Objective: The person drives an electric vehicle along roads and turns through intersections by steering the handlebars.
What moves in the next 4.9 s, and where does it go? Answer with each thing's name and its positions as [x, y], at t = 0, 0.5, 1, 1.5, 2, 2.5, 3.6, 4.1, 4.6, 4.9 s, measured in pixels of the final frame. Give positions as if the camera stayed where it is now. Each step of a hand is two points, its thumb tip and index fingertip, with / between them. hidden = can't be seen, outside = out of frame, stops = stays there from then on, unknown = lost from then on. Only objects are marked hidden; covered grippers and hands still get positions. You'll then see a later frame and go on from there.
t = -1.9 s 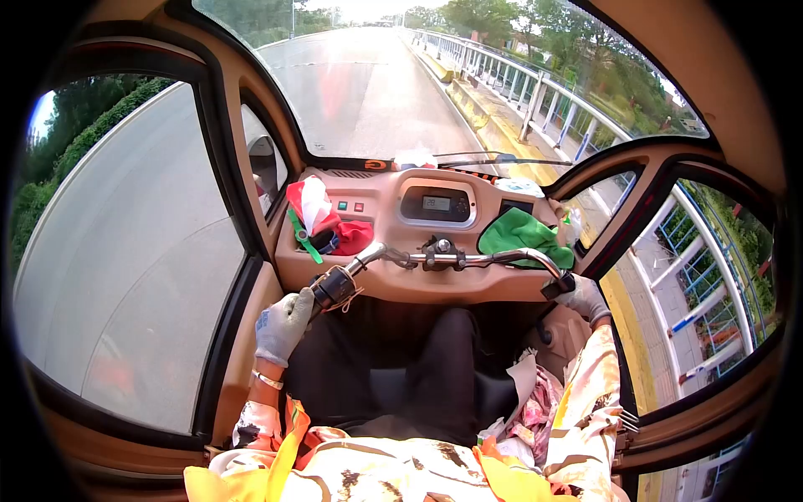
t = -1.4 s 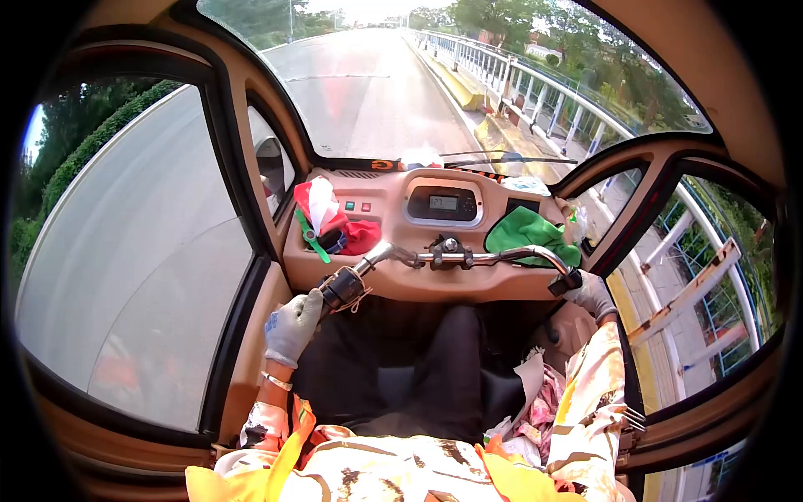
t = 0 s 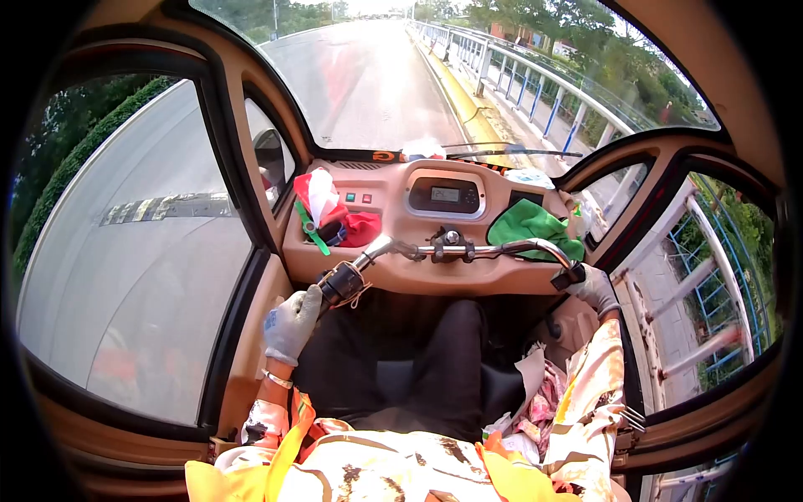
chrome handlebar with black grips: [452, 250] [436, 256] [444, 250] [449, 249] [454, 251] [479, 264] [455, 250] stops
right hand: [563, 286]/[566, 274] [565, 279]/[571, 275] [567, 284]/[570, 275] [566, 283]/[573, 271] [574, 280]/[581, 264] stops

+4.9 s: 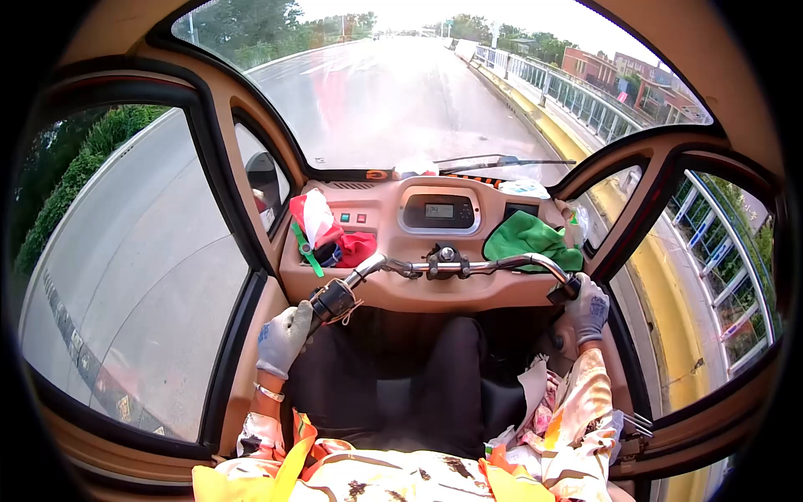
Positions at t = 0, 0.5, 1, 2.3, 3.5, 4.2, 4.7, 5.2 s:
left hand: [309, 302]/[311, 327] [308, 303]/[311, 326] [250, 281]/[246, 265] [436, 420]/[438, 198] [323, 339]/[308, 301] [324, 331]/[305, 299] [323, 329]/[307, 302] [323, 331]/[309, 305]

